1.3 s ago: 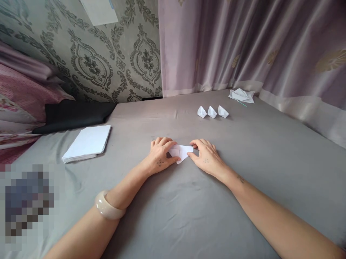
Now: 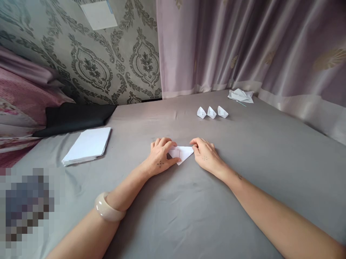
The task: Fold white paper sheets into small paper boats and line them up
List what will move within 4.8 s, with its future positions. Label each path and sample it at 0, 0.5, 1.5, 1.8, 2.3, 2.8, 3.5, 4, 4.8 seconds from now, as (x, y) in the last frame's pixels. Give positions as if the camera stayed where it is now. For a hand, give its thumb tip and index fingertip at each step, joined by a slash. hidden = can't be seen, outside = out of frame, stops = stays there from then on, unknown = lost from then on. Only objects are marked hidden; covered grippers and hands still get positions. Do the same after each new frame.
folded white paper sheet: (181, 153) (182, 152) (179, 154) (179, 154) (179, 154) (178, 153) (179, 155) (179, 147) (182, 145)
left hand: (179, 159)/(177, 147) (179, 159)/(177, 163) (174, 149)/(175, 151) (172, 149)/(174, 153) (165, 155)/(171, 158) (175, 161)/(170, 164) (177, 155)/(176, 148) (175, 148)/(170, 149) (171, 146)/(177, 144)
right hand: (196, 147)/(190, 145) (197, 150)/(187, 150) (182, 150)/(180, 152) (185, 151)/(181, 155) (196, 156)/(188, 162) (181, 162)/(178, 152) (191, 152)/(186, 144) (189, 147)/(191, 149) (192, 151)/(191, 140)

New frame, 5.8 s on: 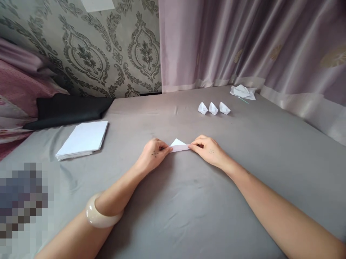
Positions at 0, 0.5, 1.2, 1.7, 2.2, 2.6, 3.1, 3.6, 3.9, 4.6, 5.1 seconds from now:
folded white paper sheet: (179, 146) (177, 146) (177, 146) (177, 146) (177, 147) (180, 146) (179, 145) (177, 147) (177, 147) (185, 144) (185, 151)
left hand: (172, 148)/(169, 153) (169, 153)/(165, 155) (166, 149)/(162, 157) (167, 150)/(161, 157) (167, 150)/(161, 156) (171, 153)/(178, 150) (171, 161)/(173, 163) (161, 167)/(164, 172) (160, 146)/(164, 145) (181, 146)/(183, 149) (183, 147)/(186, 146)
right hand: (189, 145)/(188, 150) (189, 146)/(191, 151) (189, 144)/(194, 151) (189, 145)/(196, 151) (188, 145)/(195, 151) (191, 145)/(195, 147) (178, 166)/(173, 149) (184, 160)/(186, 148) (192, 153)/(189, 153) (188, 143)/(186, 141) (192, 149)/(192, 144)

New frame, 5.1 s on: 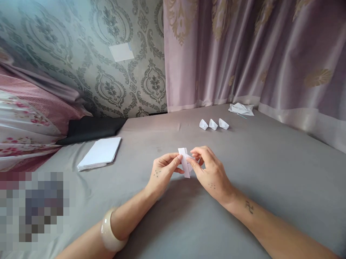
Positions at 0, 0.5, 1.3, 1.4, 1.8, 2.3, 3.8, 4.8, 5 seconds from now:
folded white paper sheet: (185, 161) (185, 157) (187, 161) (187, 162) (187, 165) (183, 168) (186, 175) stops
right hand: (191, 159)/(190, 155) (190, 161)/(185, 155) (191, 162)/(186, 158) (191, 161)/(185, 159) (192, 159)/(186, 161) (187, 160)/(185, 165) (190, 162)/(184, 162) (186, 158)/(181, 162) (183, 160)/(181, 165)

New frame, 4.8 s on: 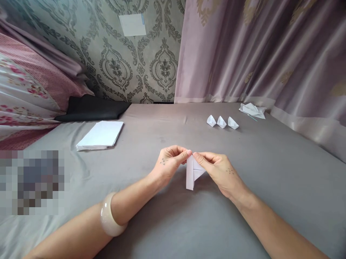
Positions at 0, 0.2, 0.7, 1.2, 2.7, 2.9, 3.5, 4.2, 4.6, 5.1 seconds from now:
folded white paper sheet: (194, 170) (193, 173) (197, 176) (185, 158) (195, 154) (196, 155) (199, 162) (196, 162) (198, 164) (198, 168)
left hand: (193, 151)/(190, 157) (194, 153)/(191, 158) (196, 158)/(192, 162) (181, 150)/(177, 150) (192, 150)/(196, 151) (192, 151)/(198, 152) (195, 155)/(200, 154) (191, 151)/(196, 154) (194, 154)/(198, 156) (195, 152)/(197, 156)
right hand: (195, 153)/(188, 157) (192, 155)/(187, 159) (194, 159)/(196, 164) (199, 161)/(188, 149) (202, 156)/(197, 153) (202, 157)/(197, 156) (201, 155)/(198, 155) (205, 159)/(193, 154) (197, 155)/(195, 158) (202, 156)/(195, 155)

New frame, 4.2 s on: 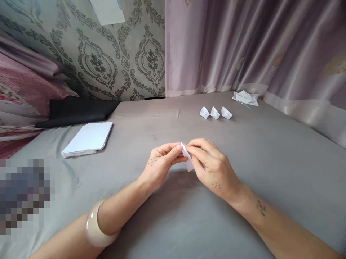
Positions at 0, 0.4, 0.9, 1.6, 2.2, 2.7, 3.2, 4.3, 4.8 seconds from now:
folded white paper sheet: (188, 158) (190, 160) (190, 164) (187, 162) (189, 165) (187, 169) (186, 177) (191, 157) (192, 156)
left hand: (182, 147)/(188, 149) (185, 149)/(190, 151) (186, 147)/(189, 152) (187, 150)/(188, 148) (187, 150)/(182, 153) (185, 149)/(182, 156) (182, 149)/(176, 161) (188, 153)/(188, 151) (188, 152)/(189, 150)
right hand: (197, 154)/(184, 150) (189, 150)/(187, 154) (193, 151)/(186, 151) (188, 151)/(184, 147) (189, 150)/(185, 147) (186, 152)/(183, 158) (180, 157)/(183, 166) (193, 141)/(190, 150) (194, 140)/(192, 150)

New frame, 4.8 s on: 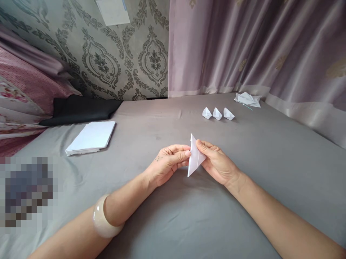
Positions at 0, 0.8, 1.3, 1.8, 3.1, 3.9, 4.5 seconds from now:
folded white paper sheet: (195, 156) (180, 148) (188, 152) (185, 156) (186, 160) (182, 156) (181, 157)
left hand: (192, 152)/(193, 150) (182, 150)/(180, 147) (184, 159)/(186, 157) (182, 159)/(184, 146) (191, 154)/(190, 146) (176, 153)/(179, 153) (173, 156)/(176, 158)
right hand: (198, 140)/(195, 150) (184, 161)/(187, 137) (193, 153)/(189, 149) (197, 156)/(188, 149) (198, 156)/(189, 145) (189, 155)/(185, 153) (192, 159)/(182, 157)

